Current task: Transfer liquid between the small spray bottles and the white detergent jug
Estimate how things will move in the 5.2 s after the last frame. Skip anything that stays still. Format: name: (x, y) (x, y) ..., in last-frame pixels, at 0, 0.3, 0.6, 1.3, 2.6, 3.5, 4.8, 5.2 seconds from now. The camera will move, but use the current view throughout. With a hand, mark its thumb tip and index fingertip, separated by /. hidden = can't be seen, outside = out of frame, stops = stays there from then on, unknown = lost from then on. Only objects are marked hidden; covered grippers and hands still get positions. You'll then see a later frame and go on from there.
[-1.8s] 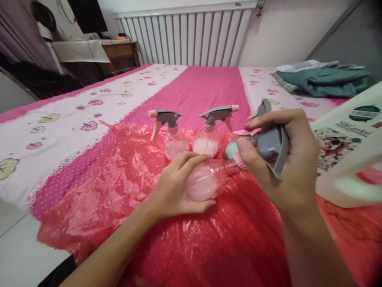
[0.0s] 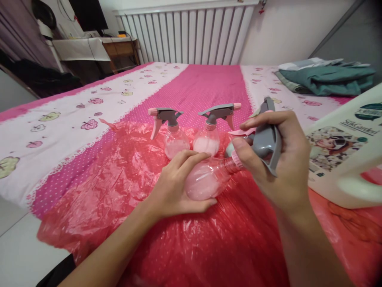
clear pink spray bottle body: (205, 179) (206, 179) (207, 181) (224, 205) (218, 197) (218, 195) stops
grey and pink spray head with tube: (261, 143) (262, 144) (265, 144) (279, 157) (274, 150) (268, 149) stops
left hand: (218, 202)/(214, 157) (217, 201)/(213, 158) (218, 203)/(214, 159) (240, 242)/(229, 179) (232, 228)/(223, 173) (232, 225)/(221, 170) (231, 225)/(220, 169) (230, 222)/(219, 169)
right hand: (229, 142)/(249, 131) (228, 143)/(247, 130) (232, 142)/(249, 130) (249, 160)/(251, 143) (243, 149)/(249, 137) stops

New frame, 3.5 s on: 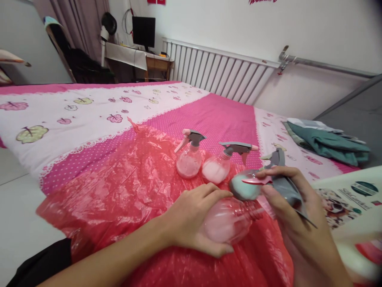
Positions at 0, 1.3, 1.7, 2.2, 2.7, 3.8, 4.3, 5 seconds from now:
clear pink spray bottle body: (227, 221) (226, 220) (225, 219) (226, 220) (226, 222) (230, 230) (229, 224) (217, 203)
grey and pink spray head with tube: (284, 193) (283, 193) (284, 193) (282, 194) (279, 193) (288, 195) (295, 194) (307, 187)
left hand: (237, 254)/(233, 198) (236, 254)/(232, 196) (235, 251)/(231, 196) (236, 252)/(232, 197) (237, 256)/(232, 199) (241, 270)/(237, 206) (237, 261)/(231, 202) (224, 228)/(225, 184)
right hand: (260, 182)/(265, 175) (258, 184)/(266, 175) (260, 185)/(268, 175) (254, 185)/(263, 176) (254, 185)/(262, 176) (263, 184)/(267, 174) (270, 182)/(275, 171) (289, 172)/(293, 167)

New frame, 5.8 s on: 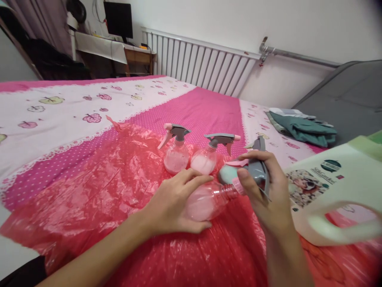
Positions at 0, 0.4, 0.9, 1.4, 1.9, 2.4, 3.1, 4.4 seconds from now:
clear pink spray bottle body: (206, 202) (206, 201) (206, 201) (206, 200) (205, 199) (205, 199) (207, 204) (205, 211)
grey and pink spray head with tube: (254, 175) (253, 174) (258, 172) (259, 170) (261, 171) (268, 173) (257, 172) (251, 173)
left hand: (207, 222)/(212, 180) (208, 224)/(213, 180) (208, 224)/(211, 179) (209, 223)/(211, 178) (209, 222)/(211, 178) (208, 222)/(211, 180) (217, 231)/(214, 181) (215, 235)/(216, 185)
right hand: (236, 168)/(242, 160) (235, 165)/(239, 158) (239, 165)/(246, 155) (242, 164)/(257, 147) (245, 164)/(253, 151) (250, 165)/(257, 155) (241, 167)/(245, 156) (236, 167)/(242, 153)

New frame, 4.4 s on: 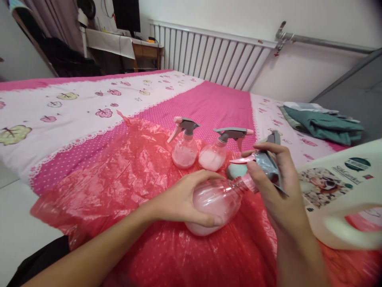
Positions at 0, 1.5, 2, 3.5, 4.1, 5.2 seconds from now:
clear pink spray bottle body: (214, 204) (211, 200) (210, 198) (205, 204) stops
grey and pink spray head with tube: (264, 167) (231, 153) (225, 159) (9, 137) (138, 195) (137, 202)
white detergent jug: (345, 195) (345, 195) (345, 195) (345, 195) (345, 195) (333, 194)
left hand: (224, 228)/(225, 179) (217, 209)/(224, 176) (217, 210)/(222, 173) (54, 144)/(78, 135) (126, 190)/(141, 188) (109, 194)/(124, 181)
right hand: (248, 161)/(255, 147) (229, 163)/(238, 142) (227, 167)/(230, 141) (203, 196)/(213, 144) unknown

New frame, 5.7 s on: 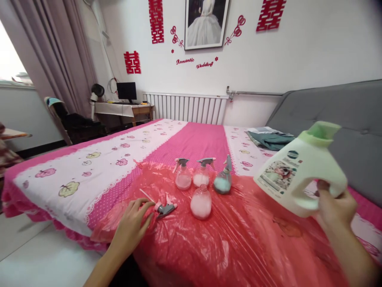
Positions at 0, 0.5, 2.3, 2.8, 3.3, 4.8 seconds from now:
white detergent jug: (300, 175) hidden hidden (280, 230) (277, 232) (286, 234)
translucent yellow-green jug cap: (322, 132) hidden (266, 178) (254, 179) (240, 172) (161, 179)
left hand: (152, 211)/(156, 206) (213, 214)/(214, 181) (314, 195)/(293, 186) (287, 188)/(273, 182) (249, 167)/(250, 164) (165, 177)/(157, 176)

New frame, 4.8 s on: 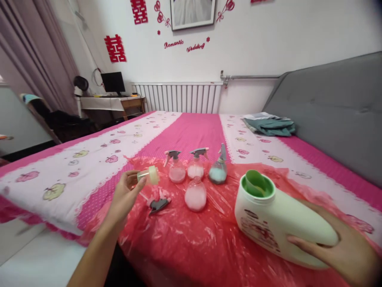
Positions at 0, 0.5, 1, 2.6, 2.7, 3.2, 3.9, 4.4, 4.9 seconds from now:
white detergent jug: (281, 223) hidden hidden (279, 201) (276, 199) (266, 194) (263, 192) (260, 189) (261, 189)

